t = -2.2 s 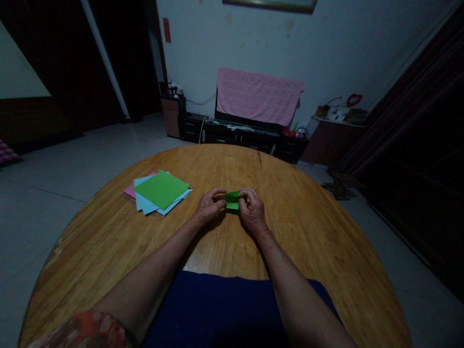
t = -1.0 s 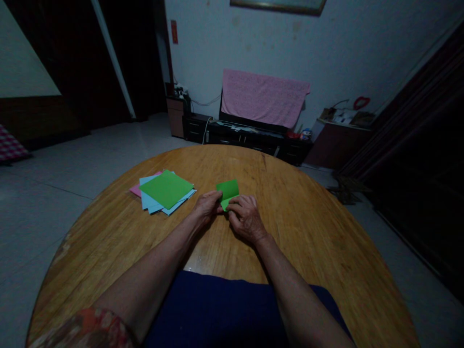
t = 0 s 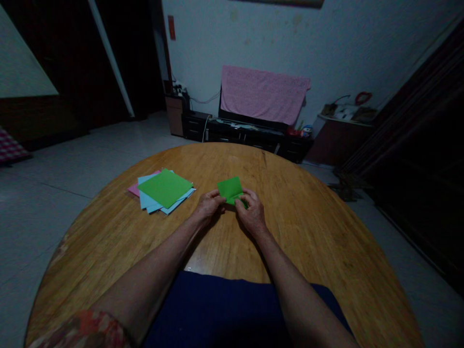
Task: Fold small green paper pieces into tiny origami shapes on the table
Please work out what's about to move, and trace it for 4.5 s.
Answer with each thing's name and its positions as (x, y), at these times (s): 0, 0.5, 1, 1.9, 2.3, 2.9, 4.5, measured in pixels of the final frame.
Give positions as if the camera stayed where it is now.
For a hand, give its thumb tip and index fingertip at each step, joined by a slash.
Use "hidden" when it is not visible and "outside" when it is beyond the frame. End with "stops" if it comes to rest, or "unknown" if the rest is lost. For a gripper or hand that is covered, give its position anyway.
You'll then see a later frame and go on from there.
left hand: (228, 200)/(230, 193) (234, 203)/(233, 192) (233, 201)/(233, 193) (234, 200)/(231, 201) stops

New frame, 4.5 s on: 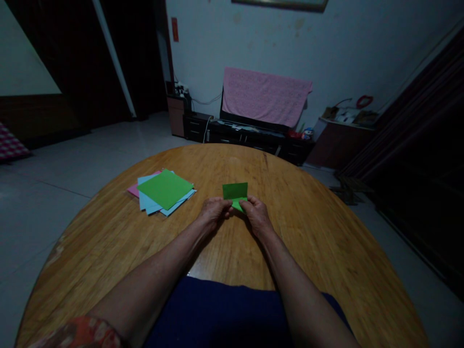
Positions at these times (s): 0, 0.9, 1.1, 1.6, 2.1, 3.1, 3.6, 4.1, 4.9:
folded green origami paper: (236, 195) (239, 198) (241, 196) (241, 196) (242, 195) (236, 192) (225, 183) (235, 198) (235, 208)
left hand: (232, 202)/(230, 206) (235, 204)/(229, 207) (235, 203)/(232, 207) (234, 201)/(231, 207) (233, 201)/(231, 206) (229, 197)/(225, 203) (220, 191)/(218, 196) (226, 200)/(223, 204) (237, 202)/(233, 204)
right hand: (239, 200)/(240, 198) (238, 201)/(236, 202) (240, 200)/(238, 200) (240, 200)/(239, 201) (235, 204)/(237, 199) (236, 210)/(234, 203) (236, 210)/(234, 202) (247, 193)/(251, 178) (247, 195)/(237, 193)

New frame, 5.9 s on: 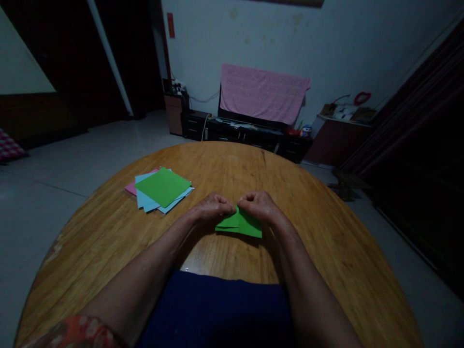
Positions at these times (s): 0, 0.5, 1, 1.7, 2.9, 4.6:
folded green origami paper: (240, 222) (245, 220) (247, 212) (226, 212) (235, 206) (236, 195)
left hand: (236, 210)/(225, 214) (232, 212)/(223, 216) (228, 197)/(227, 197) (222, 194)/(221, 183) (239, 220)/(237, 220) (233, 198)/(232, 201)
right hand: (241, 206)/(241, 210) (247, 202)/(249, 207) (253, 198)/(257, 204) (240, 207)/(244, 212) (247, 202)/(245, 200) (242, 201)/(238, 202)

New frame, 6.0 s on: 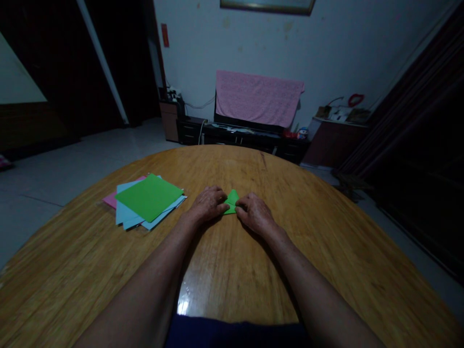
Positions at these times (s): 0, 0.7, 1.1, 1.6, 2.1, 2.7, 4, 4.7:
right hand: (237, 208)/(236, 206) (237, 207)/(236, 205) (237, 207)/(236, 206) (238, 207)/(237, 206) (238, 206)/(236, 206) (237, 206)/(236, 206) (237, 206)/(236, 206) (246, 205)/(242, 203)

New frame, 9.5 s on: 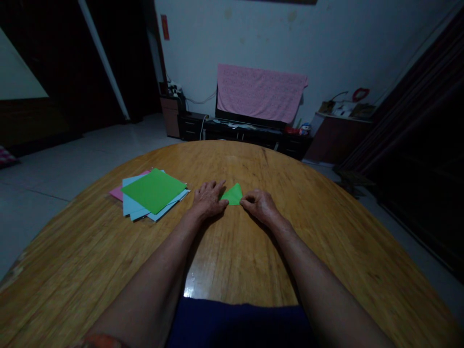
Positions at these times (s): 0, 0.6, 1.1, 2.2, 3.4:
folded green origami paper: (233, 195) (233, 196) (235, 197) (235, 187) (235, 185)
left hand: (228, 201)/(225, 182) (221, 193)/(222, 186) (227, 203)/(228, 197) (229, 193)/(221, 174) (234, 190)/(230, 192)
right hand: (242, 201)/(241, 204) (242, 201)/(242, 204) (240, 198)/(245, 204) (240, 191)/(239, 193) (242, 187)/(246, 180)

